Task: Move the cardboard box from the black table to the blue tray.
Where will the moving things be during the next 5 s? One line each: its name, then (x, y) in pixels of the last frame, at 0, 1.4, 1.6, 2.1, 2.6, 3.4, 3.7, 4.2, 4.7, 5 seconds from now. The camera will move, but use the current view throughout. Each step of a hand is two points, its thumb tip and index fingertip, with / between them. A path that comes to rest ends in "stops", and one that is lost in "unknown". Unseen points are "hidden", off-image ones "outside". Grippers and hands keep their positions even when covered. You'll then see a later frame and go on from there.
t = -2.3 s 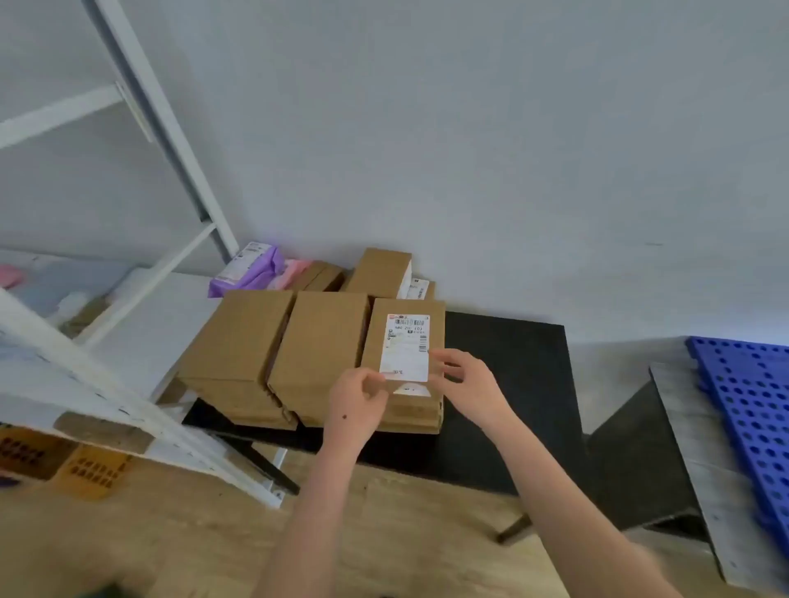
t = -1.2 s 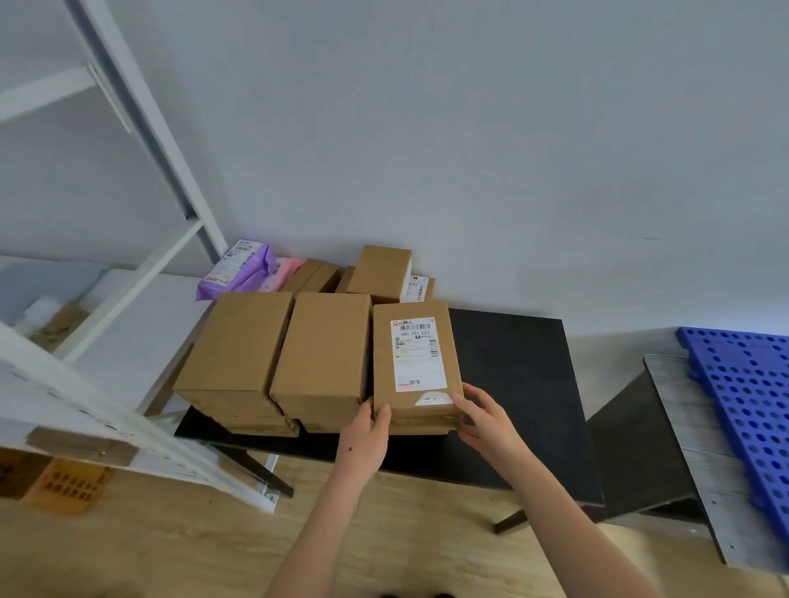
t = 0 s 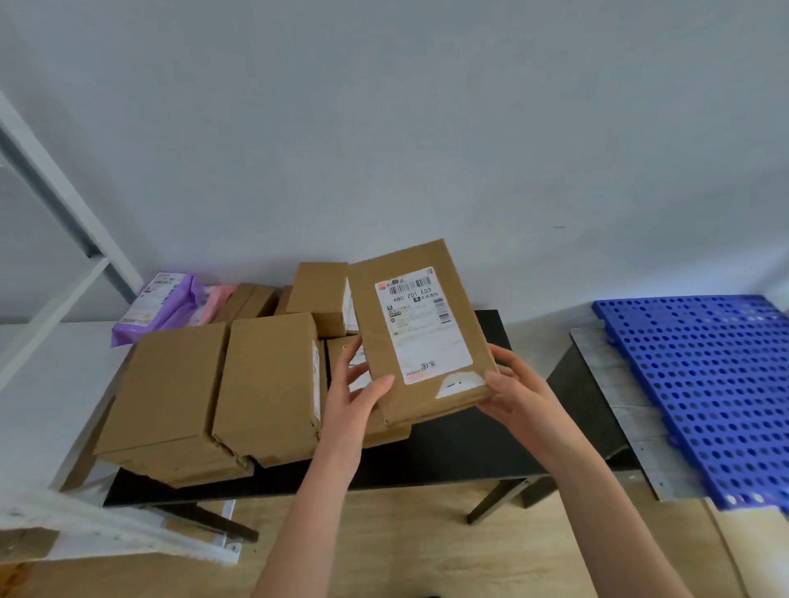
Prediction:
cardboard box with red-logo label and torn sticker: (419, 330) outside outside outside outside outside outside outside outside outside
left hand: (399, 376)/(368, 336) outside/(778, 464) outside outside outside outside outside outside outside outside
right hand: (477, 373)/(473, 347) outside outside outside outside outside outside outside outside outside

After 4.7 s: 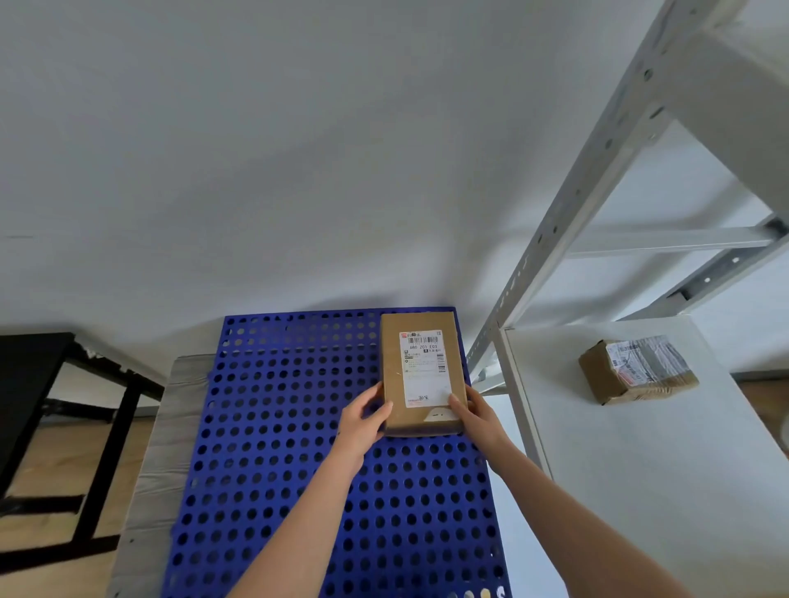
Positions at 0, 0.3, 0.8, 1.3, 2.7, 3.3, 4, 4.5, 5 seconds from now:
left hand: (389, 403)/(383, 384) (387, 400)/(384, 383) (336, 390)/(337, 375) (154, 533)/(125, 509) outside outside outside outside outside
right hand: (446, 396)/(451, 386) (448, 396)/(456, 387) (423, 375)/(417, 352) (269, 434)/(247, 417) outside outside outside outside outside

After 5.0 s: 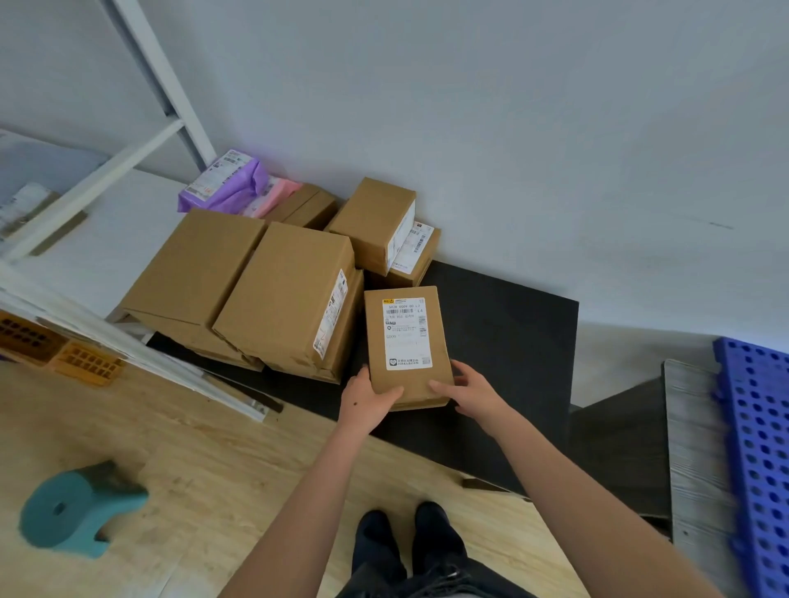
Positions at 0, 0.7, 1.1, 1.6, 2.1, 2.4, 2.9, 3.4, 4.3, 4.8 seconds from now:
cardboard box with yellow-logo label: (407, 345) (432, 318) (449, 265) (484, 266) (611, 338) outside outside outside outside outside
left hand: (406, 387)/(377, 364) (411, 375)/(389, 331) (415, 333)/(388, 279) (419, 341)/(412, 274) (548, 395)/(542, 330) (778, 525)/(731, 432) outside outside outside outside
right hand: (426, 383)/(450, 360) (464, 359)/(475, 331) (510, 328)/(503, 288) (549, 355)/(539, 303) (691, 464)/(696, 403) outside outside outside outside outside

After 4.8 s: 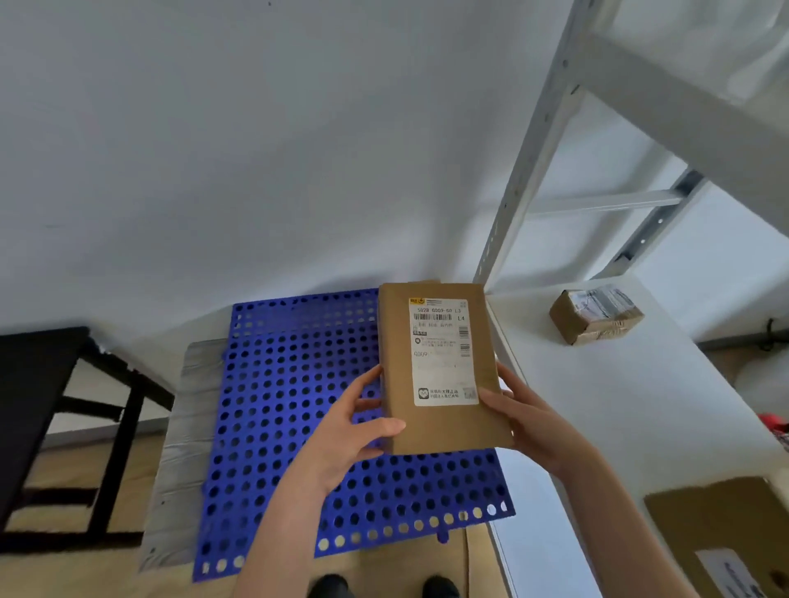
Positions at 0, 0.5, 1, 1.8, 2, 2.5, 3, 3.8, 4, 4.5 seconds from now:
cardboard box with yellow-logo label: (443, 366) (464, 414) (440, 439) (438, 429) (439, 429) (433, 416) (433, 416) (433, 416) (433, 416) hidden
left hand: (403, 422)/(387, 368) (446, 460)/(429, 431) (424, 478)/(412, 452) (417, 463)/(399, 446) (418, 461)/(401, 453) (409, 459)/(400, 438) (313, 517)/(298, 494) outside outside outside
right hand: (477, 396)/(475, 360) (507, 442)/(500, 405) (478, 464)/(475, 433) (479, 448)/(485, 429) (477, 448)/(486, 427) (472, 422)/(474, 391) (361, 487)/(341, 465) outside outside outside

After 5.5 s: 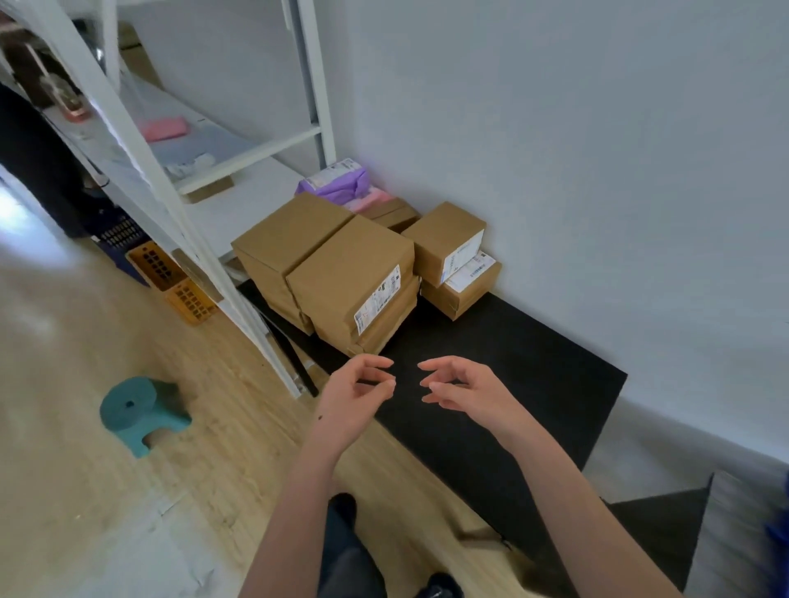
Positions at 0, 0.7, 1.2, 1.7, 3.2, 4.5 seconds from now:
plain-topped cardboard box with side label: (353, 276) (353, 276) (365, 285) (373, 289) (460, 313) outside
left hand: (392, 381)/(394, 363) (310, 290)/(307, 269) (327, 300)/(319, 283) (326, 296)/(326, 285) (389, 310)/(408, 286) outside
right hand: (429, 384)/(417, 367) (357, 293)/(363, 272) (383, 300)/(401, 281) (379, 312)/(401, 299) (449, 361)/(485, 341) outside

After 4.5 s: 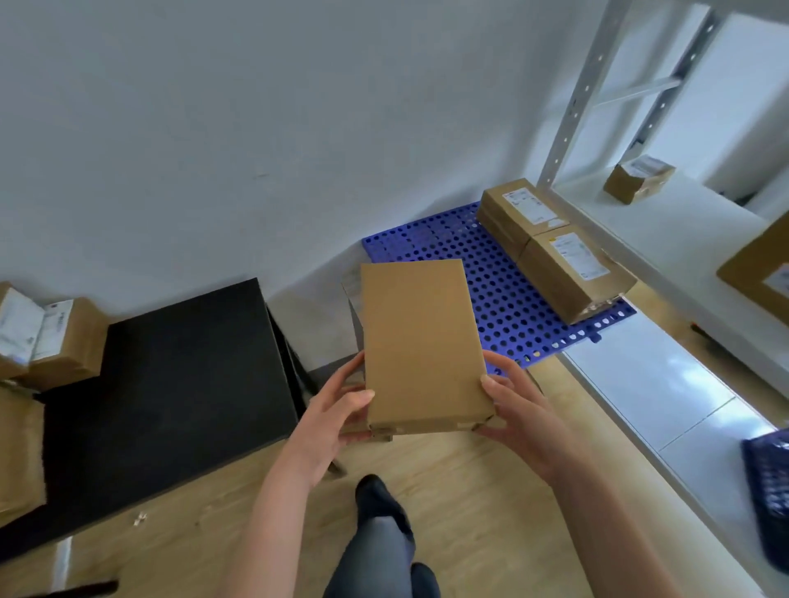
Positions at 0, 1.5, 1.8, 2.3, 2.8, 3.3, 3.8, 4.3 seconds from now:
plain-topped cardboard box with side label: (423, 344) (529, 177) (532, 174) (493, 191) (472, 209) (478, 213) (489, 210) (490, 210)
left hand: (376, 391)/(372, 355) (499, 227)/(487, 203) (508, 217)/(490, 200) (478, 223)/(458, 211) (463, 242)/(440, 229) (474, 243)/(439, 235) (488, 238)/(452, 230) (489, 238)/(452, 230)
right hand: (477, 382)/(470, 357) (567, 202)/(550, 189) (559, 198)/(548, 184) (515, 210)/(501, 197) (491, 228)/(487, 214) (500, 215)/(494, 197) (525, 224)/(524, 203) (524, 223)/(522, 202)

